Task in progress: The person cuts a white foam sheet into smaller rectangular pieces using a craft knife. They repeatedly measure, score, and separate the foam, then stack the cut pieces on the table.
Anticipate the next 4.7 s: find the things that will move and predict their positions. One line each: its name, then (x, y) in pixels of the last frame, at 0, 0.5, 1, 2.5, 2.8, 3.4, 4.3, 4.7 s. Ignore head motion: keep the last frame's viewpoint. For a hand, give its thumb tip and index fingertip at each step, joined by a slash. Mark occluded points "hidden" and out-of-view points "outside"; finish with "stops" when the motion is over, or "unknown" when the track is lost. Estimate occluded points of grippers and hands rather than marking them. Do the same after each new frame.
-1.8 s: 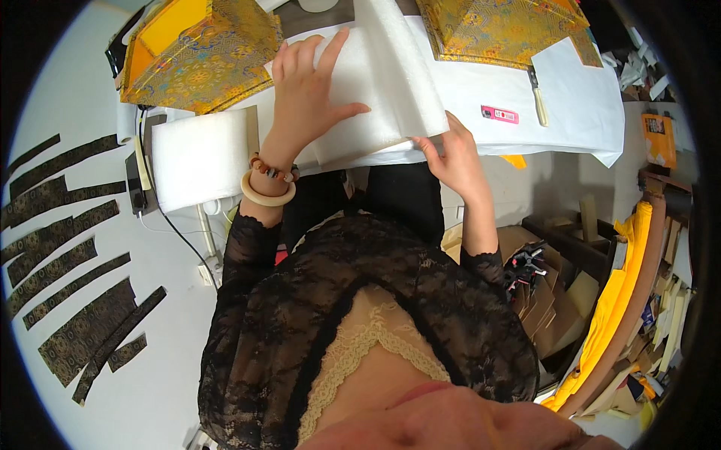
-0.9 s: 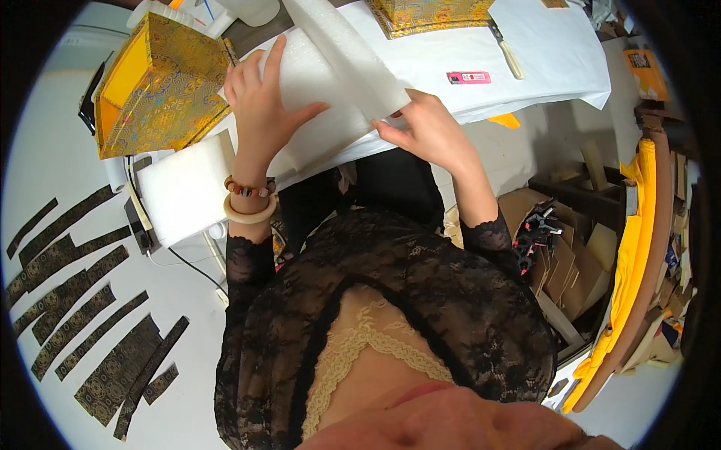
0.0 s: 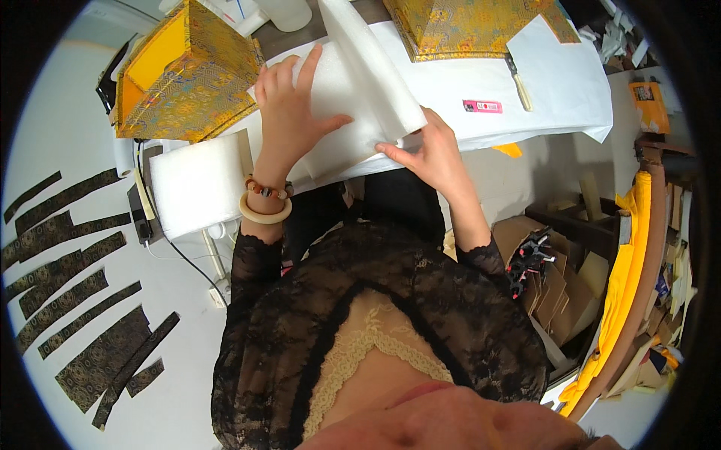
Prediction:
white foam block with cardboard backing: (336, 115) (329, 105) (327, 111) (321, 107) (327, 106) (328, 106) (341, 125) (301, 112)
white foam sheet offcut: (377, 70) (379, 60) (383, 76) (381, 63) (383, 64) (386, 65) (435, 110) (383, 126)
left hand: (350, 115)/(324, 50) (353, 114)/(325, 46) (349, 116)/(326, 49) (333, 106)/(258, 80) (334, 106)/(265, 85) (337, 108)/(271, 86) (329, 147)/(262, 115) (304, 150)/(225, 95)
right hand: (381, 148)/(399, 99) (485, 93)/(416, 32) (356, 54)/(327, 21) (399, 31)/(370, 37) (388, 44)/(367, 50) (388, 42)/(370, 49) (454, 99)/(423, 91) (474, 108)/(436, 72)

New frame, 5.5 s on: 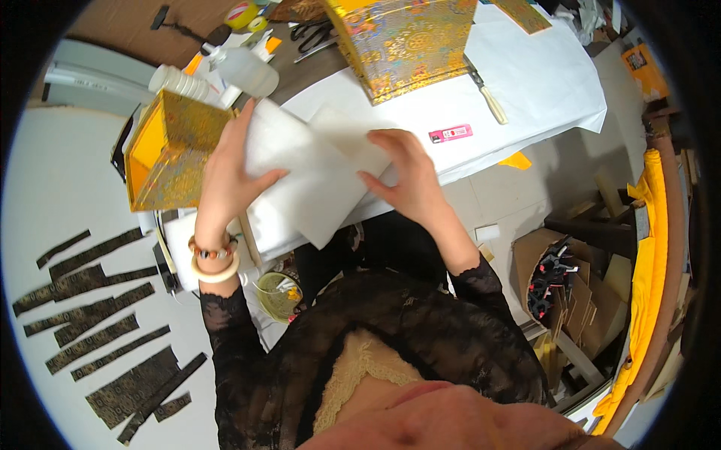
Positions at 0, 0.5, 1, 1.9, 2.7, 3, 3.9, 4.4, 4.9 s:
white foam block with cardboard backing: (295, 152) (287, 145) (289, 140) (282, 139) (292, 156) (287, 161) (292, 161) (301, 150) (299, 152)
white foam sheet offcut: (324, 202) (322, 200) (320, 199) (313, 209) (318, 223) stops
left hand: (279, 167)/(253, 101) (277, 179)/(253, 108) (275, 173)/(249, 104) (282, 165)/(262, 109) (293, 175)/(268, 114) (257, 177)/(225, 134) (237, 171)/(243, 165) (309, 183)/(270, 101) (303, 180)/(302, 112)
right hand: (365, 172)/(373, 138) (338, 174)/(334, 149) (317, 174)/(319, 96) (300, 157)/(285, 118) (273, 133)/(272, 87) (267, 122)/(276, 109) (280, 109)/(286, 117) (273, 111)/(275, 111) (321, 71)/(309, 78)

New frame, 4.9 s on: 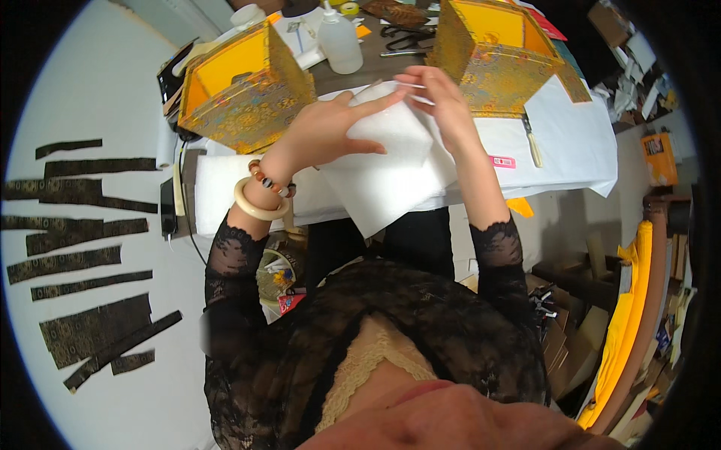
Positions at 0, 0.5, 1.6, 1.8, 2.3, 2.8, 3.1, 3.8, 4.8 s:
long knife with cream handle: (530, 135) (532, 136) (437, 216) (426, 201) (428, 199) (429, 198) (428, 196) (445, 183) (425, 199)
white foam sheet offcut: (377, 197) (392, 191) stops
left hand: (376, 155)/(401, 97) (370, 150)/(392, 97) (364, 158)/(377, 97) (359, 154)/(373, 98) (368, 155)/(383, 96) (368, 153)/(384, 97) (367, 153)/(384, 97) (371, 152)/(387, 98) (360, 152)/(377, 98)
right hand: (424, 71)/(407, 72) (535, 140)/(540, 148) (449, 235)/(454, 224) (445, 234)/(450, 223) (449, 233)/(453, 224) (449, 231)/(453, 220) (448, 227)/(450, 219) (469, 221)/(461, 223) (450, 231)/(453, 225)

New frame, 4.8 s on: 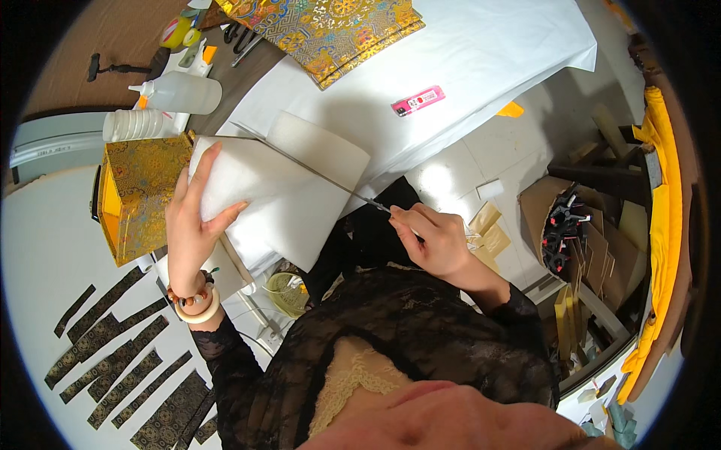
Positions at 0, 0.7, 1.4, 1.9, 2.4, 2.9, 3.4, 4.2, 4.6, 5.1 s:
white foam block with cardboard backing: (248, 177) (245, 176) (245, 176) (246, 174) (246, 174) (245, 173) (246, 174) (231, 189) (224, 185) (236, 186)
long knife with cream handle: (355, 195) (356, 193) (360, 190) (358, 188) (362, 187) (360, 183) (364, 185) (385, 171) (408, 140) (353, 168)
white foam sheet offcut: (302, 225) (304, 227) (299, 229) (300, 229) (302, 230) (301, 232) (300, 234) (302, 228) (271, 244) (272, 249)
left hand: (245, 204)/(219, 146) (246, 203)/(222, 145) (251, 201)/(225, 141) (250, 198)/(225, 140) (255, 200)/(231, 142) (256, 196)/(230, 139) (256, 196)/(234, 140) (222, 197)/(177, 145) (225, 199)/(202, 144) (238, 197)/(223, 151)
right hand: (399, 220)/(398, 211) (393, 223)/(394, 209) (395, 215)/(393, 204) (386, 210)/(383, 198) (383, 204)/(379, 195) (383, 200)/(381, 192) (387, 200)/(384, 189) (419, 210)/(423, 202) (463, 195)/(469, 177) (405, 156)/(405, 148)

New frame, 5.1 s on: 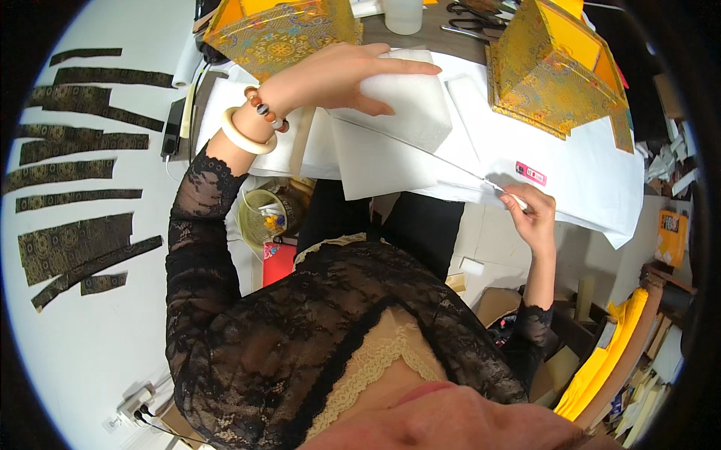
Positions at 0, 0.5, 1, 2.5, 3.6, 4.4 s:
long knife with cream handle: (462, 170) (446, 171) (451, 172) (440, 164) (434, 162) (432, 164)
right hand: (502, 194)/(506, 190) (484, 199)/(487, 195) (482, 195)/(484, 191) (475, 189)/(474, 185) (469, 188)/(469, 182) (456, 185)/(464, 186)

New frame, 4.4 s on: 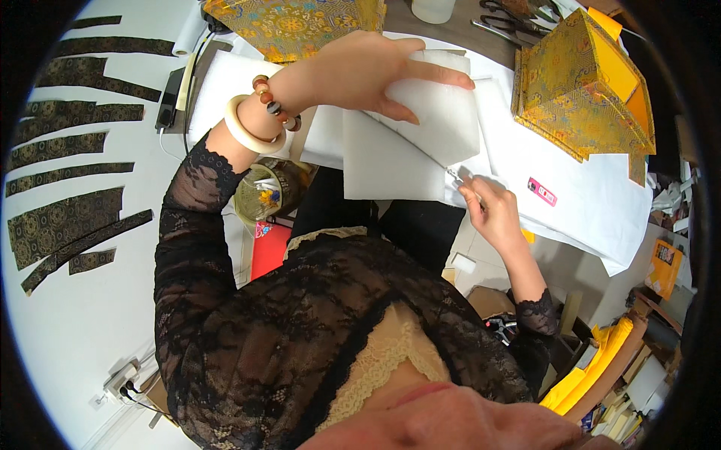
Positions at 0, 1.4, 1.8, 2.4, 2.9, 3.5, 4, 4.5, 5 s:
white foam block with cardboard backing: (430, 109) (432, 112) (434, 114) (432, 112) (428, 85) (363, 103) (362, 104) (367, 101) (372, 95)
long knife with cream handle: (444, 168) (451, 174) (457, 183) (465, 191) (519, 235) (469, 149) (476, 158) stops
narrow white foam strip: (495, 124) (495, 124) (495, 124) (495, 124) (495, 124) (495, 124) (495, 124) (495, 124) (521, 143)
white foam sheet offcut: (381, 165) (386, 171) (386, 173) (386, 175) (368, 215) (368, 215) hidden hidden hidden
left hand: (406, 111)/(469, 84) (404, 116)/(468, 90) (407, 116)/(471, 93) (406, 112)/(473, 91) (412, 82)/(455, 26) (315, 83)/(330, 69) (313, 91)/(322, 75) (315, 94)/(329, 87) (317, 91)/(360, 96)
right hand: (465, 190)/(473, 193) (478, 202)/(482, 198) (480, 206)/(484, 204) (490, 220)/(494, 217) (541, 284)/(544, 285) (443, 193)/(457, 179) (375, 201)/(377, 185) (501, 161)/(532, 144) (514, 177)/(534, 162)

